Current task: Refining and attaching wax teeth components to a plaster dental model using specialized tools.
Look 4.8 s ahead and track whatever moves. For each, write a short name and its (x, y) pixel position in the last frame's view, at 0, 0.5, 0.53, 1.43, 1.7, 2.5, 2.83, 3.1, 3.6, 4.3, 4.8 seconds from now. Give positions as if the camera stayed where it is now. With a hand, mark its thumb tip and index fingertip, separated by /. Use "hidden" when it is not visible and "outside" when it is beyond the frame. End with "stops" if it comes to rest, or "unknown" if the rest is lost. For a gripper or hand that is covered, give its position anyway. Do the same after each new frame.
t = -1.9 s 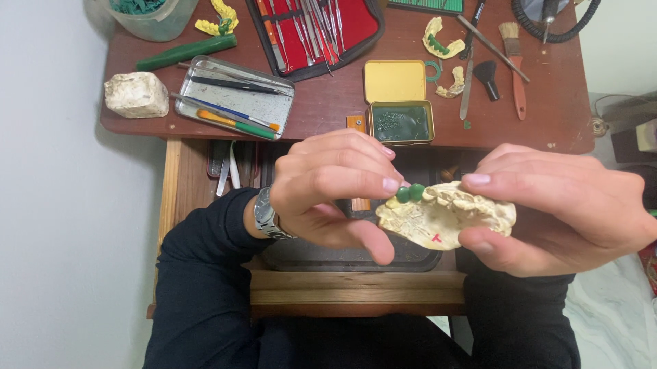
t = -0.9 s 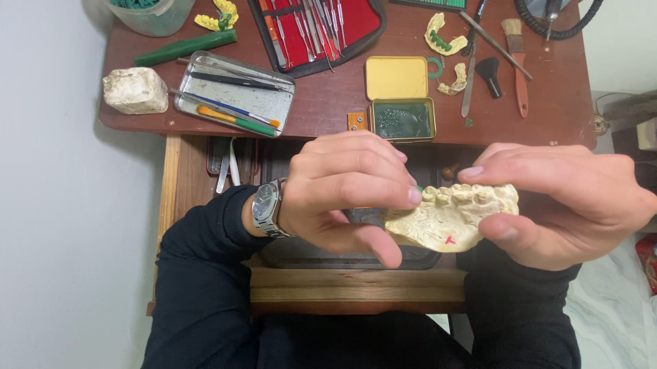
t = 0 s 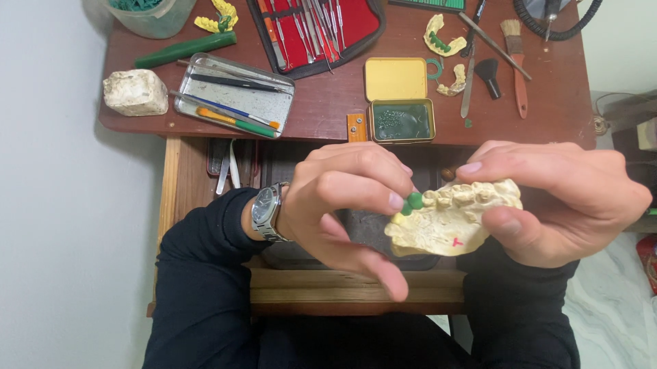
yellowish plaster dental model: (452, 217) (439, 219) (439, 218) (426, 219) (425, 217) (426, 207) (446, 198) (450, 197) (456, 194) (466, 190) (462, 192)
green wax teeth piece: (413, 203) (406, 198) (406, 198) (410, 187) (411, 186) (410, 185) (415, 183) (417, 183) (420, 178) (422, 184) (419, 195)
left hand: (405, 296)/(390, 198) (401, 272)/(380, 196) (401, 272)/(380, 196) (390, 243)/(382, 177) (389, 242)/(386, 180) (381, 221)/(384, 180) (384, 214)/(389, 178) (386, 212)/(393, 180) (396, 203)/(394, 174) (408, 211)/(405, 183) (418, 212)/(403, 188)
right hand: (482, 208)/(481, 162) (459, 215)/(460, 167) (459, 217)/(460, 168) (435, 266)/(460, 193) (431, 258)/(457, 190) (426, 236)/(461, 177) (454, 227)/(497, 181) (457, 228)/(505, 185) (461, 225)/(507, 189) (467, 213)/(515, 186) (469, 208)/(511, 193)

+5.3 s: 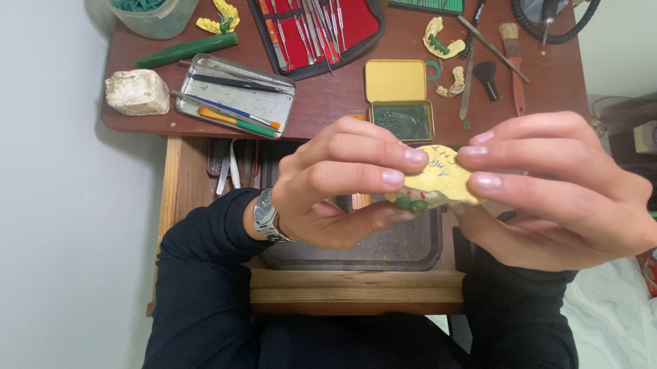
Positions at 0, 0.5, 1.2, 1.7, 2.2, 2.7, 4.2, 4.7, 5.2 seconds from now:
yellowish plaster dental model: (436, 178) (428, 179) (429, 181) (436, 183) (429, 180) (430, 183) (431, 198) (429, 191) (424, 190)
green wax teeth piece: (411, 204) (407, 210) (405, 216) (414, 217) (424, 217) (417, 212) (412, 213) (412, 215) (411, 221)
left hand: (414, 210)/(394, 180) (408, 205)/(397, 191) (410, 209)/(396, 196) (416, 210)/(417, 213) (421, 218)/(401, 204) (405, 215)/(393, 187) (403, 222)/(388, 186) (404, 219)/(390, 192) (407, 224)/(391, 203)
right hand: (443, 196)/(477, 181) (437, 192)/(469, 184) (441, 192)/(464, 185) (436, 185)/(465, 179) (436, 172)/(458, 168) (449, 188)/(471, 182) (442, 214)/(466, 180) (436, 198)/(462, 187) (440, 192)/(462, 196)

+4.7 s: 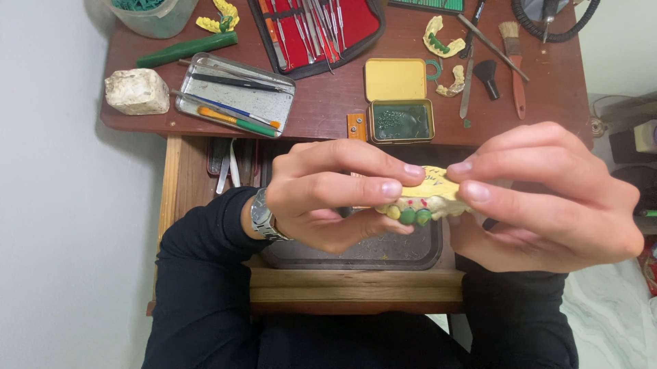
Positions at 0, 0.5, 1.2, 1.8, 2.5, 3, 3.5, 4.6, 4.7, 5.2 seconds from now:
yellowish plaster dental model: (431, 192) (427, 191) (438, 201) (444, 222) (442, 223) (437, 224) (430, 229) (447, 203) (446, 199) (449, 187)
green wax teeth piece: (415, 216) (414, 222) (433, 235) (449, 255) (455, 259) (451, 257) (437, 259) (417, 210) (408, 201) (406, 205)
left hand: (406, 220)/(393, 193) (410, 225)/(393, 204) (420, 253)/(404, 219) (420, 278)/(407, 258) (416, 279)/(414, 267) (419, 282)/(409, 266) (401, 280)/(391, 254) (383, 216)/(380, 205) (398, 203)/(390, 206) (394, 216)/(395, 213)
right hand: (438, 198)/(465, 188) (442, 193)/(465, 197) (458, 191)/(476, 181) (503, 211)/(485, 195) (451, 205)/(484, 202) (449, 192)/(476, 194) (434, 221)/(483, 209) (456, 226)/(505, 207) (451, 222)/(493, 215) (445, 214)/(487, 215)

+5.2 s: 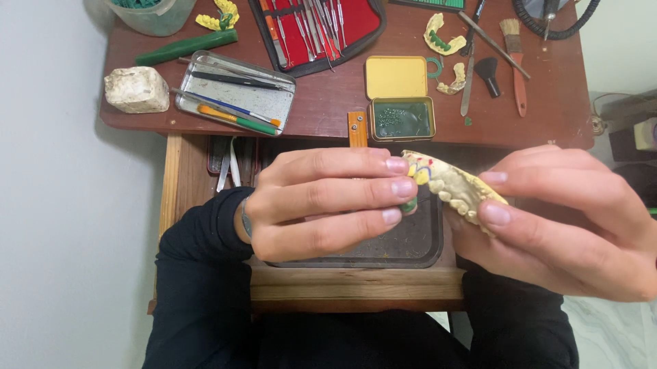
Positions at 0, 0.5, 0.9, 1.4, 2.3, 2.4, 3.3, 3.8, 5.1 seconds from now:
yellowish plaster dental model: (452, 187) (457, 183) (456, 182) (456, 184) (455, 185) (453, 185) (447, 200) (444, 209) (428, 217)
green wax teeth piece: (409, 205) (377, 198) (377, 200) (382, 201) (389, 200) (387, 202) (411, 196) (405, 215) (427, 242)
left hand: (397, 216)/(397, 213) (371, 224)/(357, 184) (367, 233)/(353, 182) (374, 228)/(357, 186) (383, 227)/(364, 193) (390, 226)/(369, 192) (403, 194)/(408, 205) (414, 230)/(396, 199) (401, 249)/(391, 248)
right hand: (447, 214)/(490, 215) (461, 214)/(506, 197) (465, 206)/(511, 193) (459, 210)/(503, 196) (458, 210)/(496, 196) (454, 213)/(495, 199) (449, 215)/(483, 220) (448, 222)/(487, 229) (441, 220)/(473, 203)

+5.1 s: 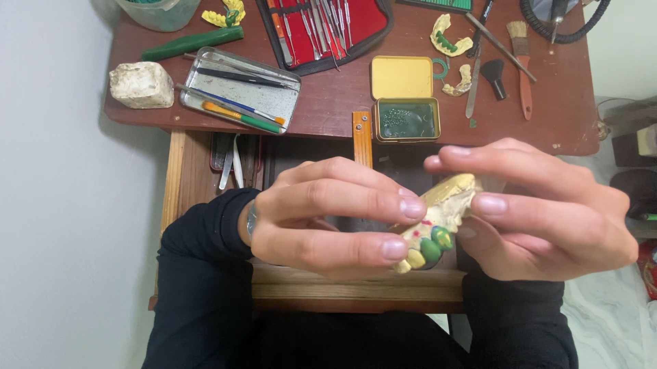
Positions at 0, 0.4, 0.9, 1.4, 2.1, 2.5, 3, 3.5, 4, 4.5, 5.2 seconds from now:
yellowish plaster dental model: (437, 217) (431, 202) (429, 207) (429, 210) (425, 208) (428, 200) (426, 198) (423, 206) (419, 208) (413, 214) (418, 220)
green wax teeth piece: (435, 243) (438, 239) (441, 250) (437, 254) (433, 241) (434, 232) (436, 229) (440, 229) (444, 230) (437, 233) (436, 241)
left hand: (409, 249)/(401, 248) (414, 262)/(410, 264) (420, 273)/(412, 273) (416, 274)/(409, 275) (414, 261)/(408, 266) (409, 256)/(408, 259) (418, 252)/(416, 258) (420, 259)/(419, 262) (425, 263)/(418, 262) (400, 261)/(400, 262) (396, 267)/(395, 267)
right hand: (449, 220)/(483, 204) (425, 234)/(454, 228) (437, 247)/(463, 235) (437, 250)/(459, 246) (432, 252)/(451, 229) (411, 265)/(457, 220) (422, 258)/(455, 217) (421, 276)/(458, 212) (424, 281)/(466, 210) (422, 228)/(449, 222) (429, 241)/(452, 233)

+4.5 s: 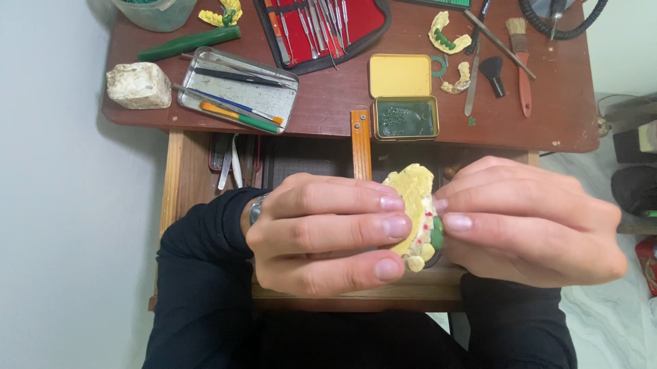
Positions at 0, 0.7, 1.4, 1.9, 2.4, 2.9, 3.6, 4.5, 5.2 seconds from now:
yellowish plaster dental model: (413, 213) (417, 220) (416, 212) (420, 220) (426, 231) (415, 196) (407, 205) (383, 225) (392, 224)
green wax teeth piece: (436, 233) (436, 240) (437, 252) (437, 263) (435, 268) (432, 239) (438, 225) (428, 222) (427, 223)
left hand: (399, 260)/(399, 261) (395, 266)/(394, 267) (392, 289)/(397, 294) (405, 286)/(394, 293) (403, 289)/(395, 299) (412, 250)/(411, 264) (418, 240)/(405, 196) (410, 252)/(371, 194) (410, 257)/(373, 201)
right hand: (422, 227)/(449, 221) (429, 241)/(451, 233) (449, 265)/(452, 247) (460, 276)/(455, 261) (459, 278)/(459, 259) (410, 258)/(455, 235) (433, 254)/(480, 230) (428, 232)/(449, 212) (427, 252)/(447, 218)

